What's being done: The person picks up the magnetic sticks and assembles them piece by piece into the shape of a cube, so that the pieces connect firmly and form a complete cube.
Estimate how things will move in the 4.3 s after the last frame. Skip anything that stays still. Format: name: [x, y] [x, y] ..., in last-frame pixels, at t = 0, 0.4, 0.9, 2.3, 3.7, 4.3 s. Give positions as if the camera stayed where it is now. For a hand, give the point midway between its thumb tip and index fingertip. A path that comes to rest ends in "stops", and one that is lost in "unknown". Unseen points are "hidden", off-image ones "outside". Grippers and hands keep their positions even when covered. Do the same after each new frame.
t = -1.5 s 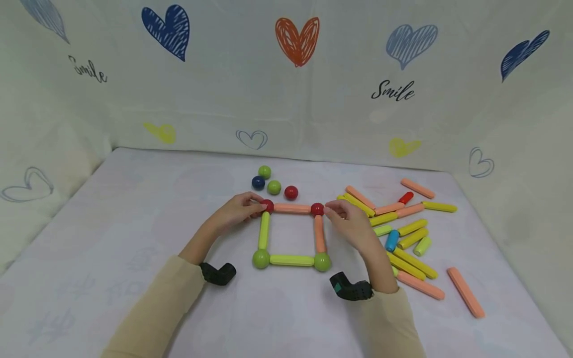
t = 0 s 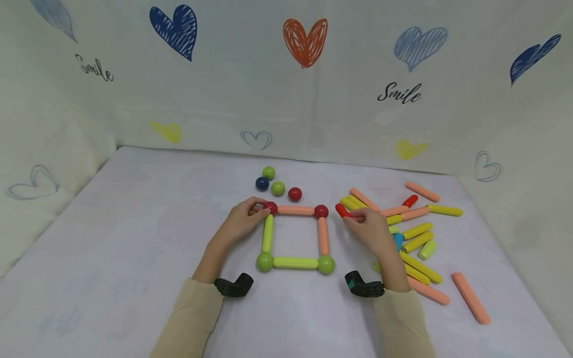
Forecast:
short red magnetic stick: [343, 212] [314, 214] [287, 223] [283, 219] stops
long yellow magnetic stick: [355, 207] [355, 207] [355, 207] [355, 207] [352, 208] [305, 238]
right hand: [346, 218] [317, 220] [288, 229] [292, 219] [356, 217] [312, 250]

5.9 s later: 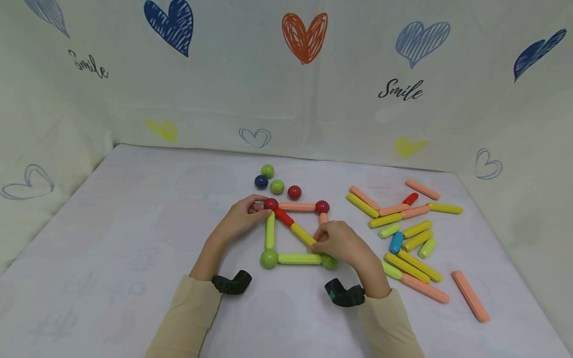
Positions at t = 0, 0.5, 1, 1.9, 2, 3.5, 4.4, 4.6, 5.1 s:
long yellow magnetic stick: [386, 220] [386, 220] [386, 220] [384, 225] [384, 225] [301, 221] [271, 241] stops
left hand: [265, 208] [266, 208] [266, 208] [266, 207] [265, 208] [266, 207] [267, 207] [266, 207] [255, 196]
right hand: [310, 249] [319, 237] [367, 216] [378, 228] [378, 228] [293, 225] [264, 254] stops

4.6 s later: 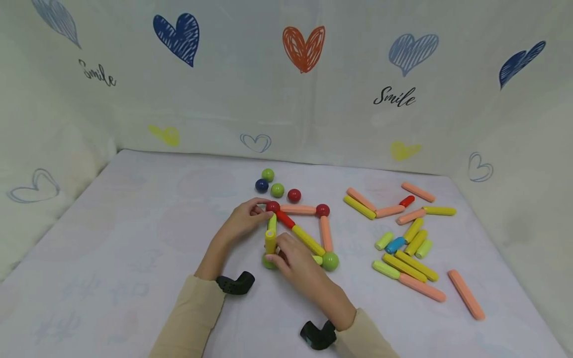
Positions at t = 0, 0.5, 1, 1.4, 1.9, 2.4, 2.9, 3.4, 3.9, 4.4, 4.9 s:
dark blue magnetic ball: [261, 186] [261, 186] [262, 185] [261, 186] [269, 191] [270, 222] [272, 227] stops
left hand: [267, 209] [257, 199] [256, 181] [256, 184] [265, 193] [264, 224] [268, 229] stops
right hand: [264, 257] [263, 257] [263, 257] [264, 257] [264, 255] [263, 256] [264, 257] [274, 254] [286, 262] [304, 245] [384, 251]

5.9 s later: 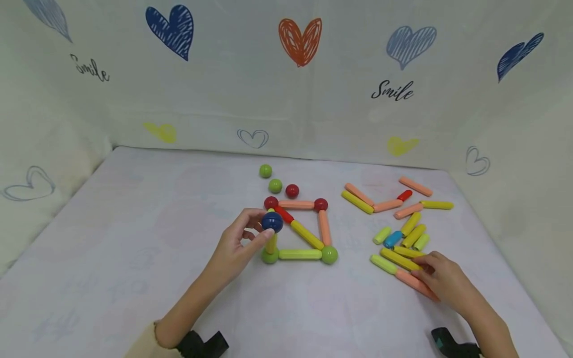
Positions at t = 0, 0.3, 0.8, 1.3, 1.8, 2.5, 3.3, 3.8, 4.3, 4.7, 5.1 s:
long yellow magnetic stick: [401, 260] [395, 247] [347, 226] [314, 222] [311, 222] [310, 220] [305, 221] stops
red magnetic ball: [292, 191] [292, 191] [292, 191] [292, 191] [292, 191] [292, 191] [291, 191] [294, 188] [330, 191] [359, 216] [353, 223]
left hand: [268, 225] [269, 225] [268, 225] [269, 226] [286, 223] [291, 227] stops
right hand: [413, 272] [407, 260] [355, 236] [322, 227] [320, 228] [314, 197] [290, 188] [292, 188] [330, 192] [357, 218] [352, 227]

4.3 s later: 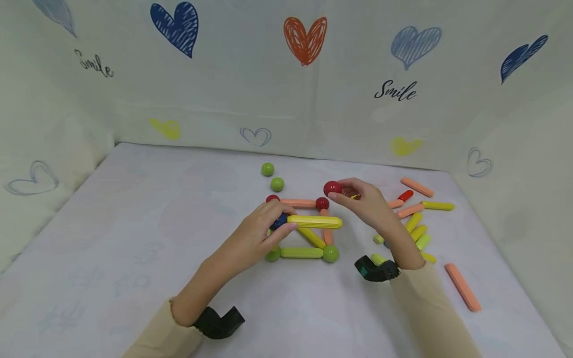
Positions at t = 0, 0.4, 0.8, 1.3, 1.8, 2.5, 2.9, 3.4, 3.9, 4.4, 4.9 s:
red magnetic ball: [332, 190] [362, 215] [356, 222] [350, 222] stops
long yellow magnetic stick: [429, 258] [429, 258] [429, 258] [429, 258] [429, 258] [413, 254] [415, 255] [414, 254] [405, 244] [372, 234] [344, 239]
right hand: [332, 191] [359, 218] [354, 226] [351, 226] [402, 219] [408, 252] [410, 258] [410, 259] [400, 252] [367, 240] [339, 240]

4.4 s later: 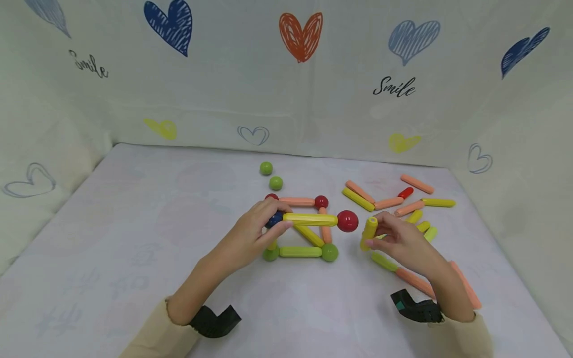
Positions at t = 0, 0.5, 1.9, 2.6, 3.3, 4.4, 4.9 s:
dark blue magnetic ball: [274, 219] [273, 218] [271, 219] [269, 208] stops
long yellow magnetic stick: [369, 234] [341, 238] [335, 240] [334, 230] stops
short light green magnetic stick: hidden hidden hidden hidden [381, 234] [307, 241] [289, 229]
left hand: [289, 222] [289, 222] [283, 225] [276, 207] [276, 209] stops
right hand: [365, 239] [337, 239] [325, 256] [353, 236] [374, 242] [302, 249] [286, 238]

